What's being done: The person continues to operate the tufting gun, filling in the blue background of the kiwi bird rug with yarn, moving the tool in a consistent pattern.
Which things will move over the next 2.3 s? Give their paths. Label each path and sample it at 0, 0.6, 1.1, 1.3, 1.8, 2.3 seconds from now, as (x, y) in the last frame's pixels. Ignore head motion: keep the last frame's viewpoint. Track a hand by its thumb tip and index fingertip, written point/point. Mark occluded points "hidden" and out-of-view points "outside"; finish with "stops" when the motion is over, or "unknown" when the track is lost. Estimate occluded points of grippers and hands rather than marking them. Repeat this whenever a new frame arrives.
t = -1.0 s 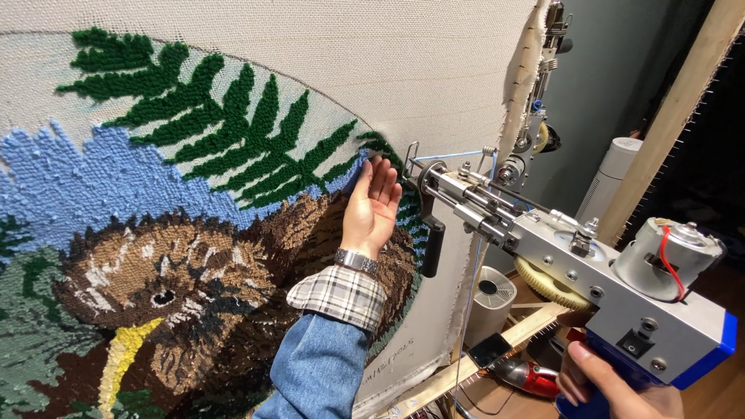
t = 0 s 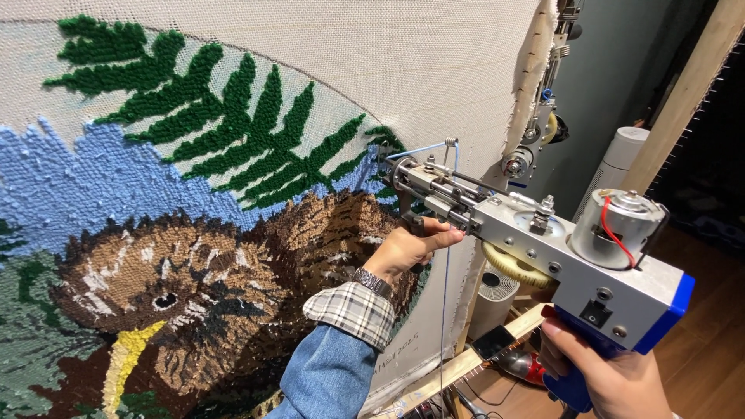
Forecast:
silver and blue tufting gun: (542, 248) (519, 241) (521, 243) (538, 251) (532, 249) (570, 254)
left hand: (461, 237)/(458, 235) (449, 229)/(442, 229) (445, 226)/(445, 225) (460, 225)/(457, 228) (448, 222)/(439, 227) (467, 239)/(472, 234)
right hand: (547, 326)/(555, 310) (525, 317)/(533, 282) (524, 332)/(531, 303) (541, 337)/(553, 313) (532, 332)/(551, 302) (567, 339)/(587, 322)

